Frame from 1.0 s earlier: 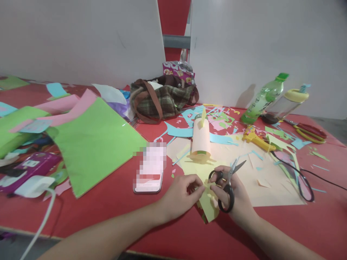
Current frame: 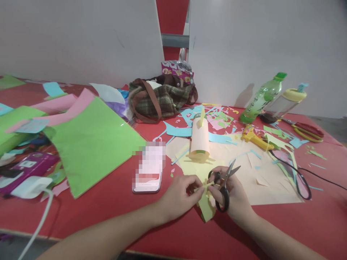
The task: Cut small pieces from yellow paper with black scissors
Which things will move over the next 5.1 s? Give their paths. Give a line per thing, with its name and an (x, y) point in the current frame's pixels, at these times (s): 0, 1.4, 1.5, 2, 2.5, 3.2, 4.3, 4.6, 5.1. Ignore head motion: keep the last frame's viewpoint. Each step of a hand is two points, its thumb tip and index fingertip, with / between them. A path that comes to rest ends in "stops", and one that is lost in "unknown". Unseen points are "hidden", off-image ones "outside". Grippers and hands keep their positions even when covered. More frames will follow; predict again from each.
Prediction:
black scissors: (224, 183) (221, 184) (222, 182) (219, 184) (219, 182) (235, 168) (225, 170) (225, 168) (218, 171)
yellow paper strip: (206, 201) (207, 203) (207, 199) (206, 202) (204, 193) (205, 167) (213, 169) (214, 165) (210, 166)
left hand: (205, 188)/(202, 196) (205, 189)/(203, 198) (206, 188)/(203, 197) (206, 188)/(204, 193) (201, 184)/(199, 190) (195, 165)/(191, 174) (206, 172)/(200, 180) (207, 174)/(202, 181) (205, 176)/(202, 184)
right hand: (209, 185)/(215, 174) (207, 187)/(212, 175) (208, 185)/(214, 173) (205, 188)/(211, 174) (206, 189)/(209, 175) (219, 168)/(226, 158) (207, 173)/(213, 161) (207, 173)/(211, 161) (205, 179)/(205, 161)

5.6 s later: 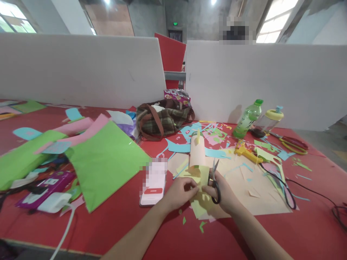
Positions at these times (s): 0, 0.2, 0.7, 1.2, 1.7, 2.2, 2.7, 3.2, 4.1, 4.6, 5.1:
black scissors: (214, 181) (214, 181) (213, 182) (213, 182) (212, 182) (212, 179) (205, 170) (205, 170) (205, 171) (204, 172) (200, 175)
yellow paper strip: (204, 178) (202, 176) (201, 174) (202, 174) (202, 173) (191, 154) (200, 138) (206, 140) (205, 140) (206, 141) (204, 148)
left hand: (199, 189)/(198, 195) (199, 188)/(197, 194) (200, 187)/(198, 195) (202, 189)/(200, 195) (201, 188)/(199, 195) (192, 168)/(191, 174) (201, 150)/(200, 156) (204, 156)/(203, 161) (202, 157)/(202, 161) (200, 156)/(200, 161) (194, 160)/(191, 164)
right hand: (203, 188)/(203, 177) (203, 187)/(206, 177) (201, 187)/(203, 177) (201, 187)/(204, 177) (200, 186)/(203, 176) (206, 182)/(203, 169) (199, 172)/(197, 164) (199, 173)/(198, 171) (198, 173)/(198, 168) (196, 175)/(197, 170) (193, 180)/(193, 171)

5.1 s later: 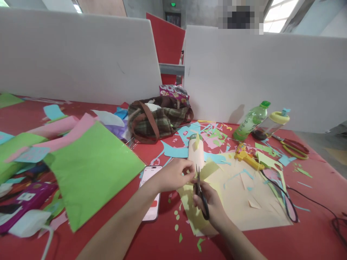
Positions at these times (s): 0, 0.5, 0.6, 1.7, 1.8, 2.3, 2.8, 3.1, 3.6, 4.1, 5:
black scissors: (199, 188) (198, 190) (200, 188) (218, 181) (220, 181) (220, 181) (212, 185) (203, 189) (200, 186) (200, 185) (201, 190)
yellow paper strip: (208, 170) (206, 172) (210, 178) stops
small yellow paper piece: hidden hidden (194, 177) (201, 178) (204, 178) (204, 178) (200, 171) (190, 159) (190, 159) (189, 159) (196, 165)
left hand: (193, 174)/(190, 179) (191, 174)/(188, 178) (191, 174)/(188, 179) (202, 181)/(203, 179) (205, 180)/(204, 174) (205, 180)/(202, 186) (199, 170)/(197, 177) (192, 162)/(189, 168) (192, 162)/(189, 168) (190, 161)/(190, 167) (197, 167)/(194, 174)
right hand: (192, 195)/(191, 182) (191, 196)/(191, 187) (193, 194)/(193, 186) (203, 184)/(209, 178) (206, 182)/(212, 176) (206, 182)/(213, 176) (202, 187)/(204, 177) (196, 199)/(194, 179) (198, 199)/(194, 179) (195, 194)/(201, 183) (209, 211)/(200, 194)

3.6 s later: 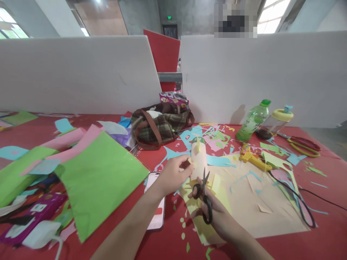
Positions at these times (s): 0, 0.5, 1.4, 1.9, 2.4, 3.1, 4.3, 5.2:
small yellow paper piece: (192, 162) (191, 163) (199, 169) (205, 173) (208, 174) (207, 173) (203, 174) (195, 175)
left hand: (194, 166)/(192, 172) (192, 165)/(192, 171) (199, 171)/(197, 178) (205, 174)/(205, 182) (207, 174)/(205, 183) (207, 174)/(206, 183) (202, 174)/(201, 182) (193, 177)/(189, 183)
right hand: (203, 204)/(197, 184) (200, 199)/(205, 187) (215, 216)/(204, 199) (210, 184)/(206, 194) (215, 190)/(210, 195) (218, 202)/(208, 197) (215, 204)/(208, 200) (208, 208)/(204, 201)

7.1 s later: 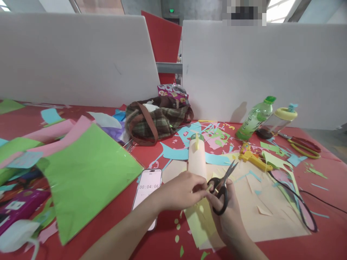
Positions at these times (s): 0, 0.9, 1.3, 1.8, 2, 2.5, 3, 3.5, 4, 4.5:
black scissors: (222, 183) (206, 191) (209, 190) (209, 190) (209, 191) (209, 191) (210, 191) (209, 192) (207, 192) (206, 192)
small yellow paper piece: (209, 188) (204, 169) (206, 172) (206, 172) (206, 173) (207, 173) (207, 174) (206, 171) (204, 172) (201, 172)
left hand: (207, 192)/(203, 200) (202, 170)/(201, 178) (203, 172)/(203, 180) (204, 174)/(202, 182) (204, 173)/(202, 181) (206, 173)/(202, 183) (207, 173)/(203, 184) (203, 172)/(204, 182) (202, 173)/(200, 182) (199, 174)/(196, 182)
right hand: (208, 192)/(220, 187) (212, 205)/(207, 191) (215, 205)/(210, 198) (217, 206)/(211, 198) (217, 205)/(210, 197) (217, 205)/(210, 197) (217, 204)/(212, 198) (212, 202)/(211, 196) (211, 207)/(210, 198) (209, 209)/(208, 199)

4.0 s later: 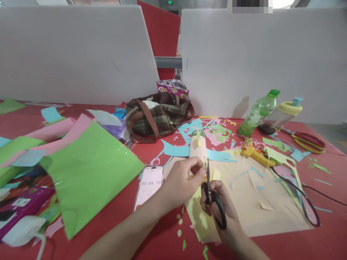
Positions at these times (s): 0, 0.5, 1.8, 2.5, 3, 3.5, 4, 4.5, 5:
black scissors: (209, 188) (207, 188) (216, 184) (226, 180) (209, 188) (209, 188) (210, 188) (210, 188) (205, 189)
small yellow paper piece: (205, 168) (202, 169) (205, 190) (212, 185) (203, 166) (206, 171) (207, 171) (207, 171) (202, 173)
left hand: (204, 169)/(202, 178) (200, 170)/(198, 179) (198, 197)/(192, 203) (210, 188)/(203, 198) (202, 170)/(200, 179) (204, 173)/(203, 183) (206, 174)/(206, 184) (204, 173)/(205, 184) (199, 174)/(195, 184)
right hand: (213, 203)/(212, 193) (211, 205)/(210, 195) (203, 196)/(214, 189) (212, 188)/(224, 183) (211, 204)/(211, 193) (217, 208)/(209, 196) (217, 206)/(211, 195) (214, 202)/(212, 196) (210, 205)/(208, 198)

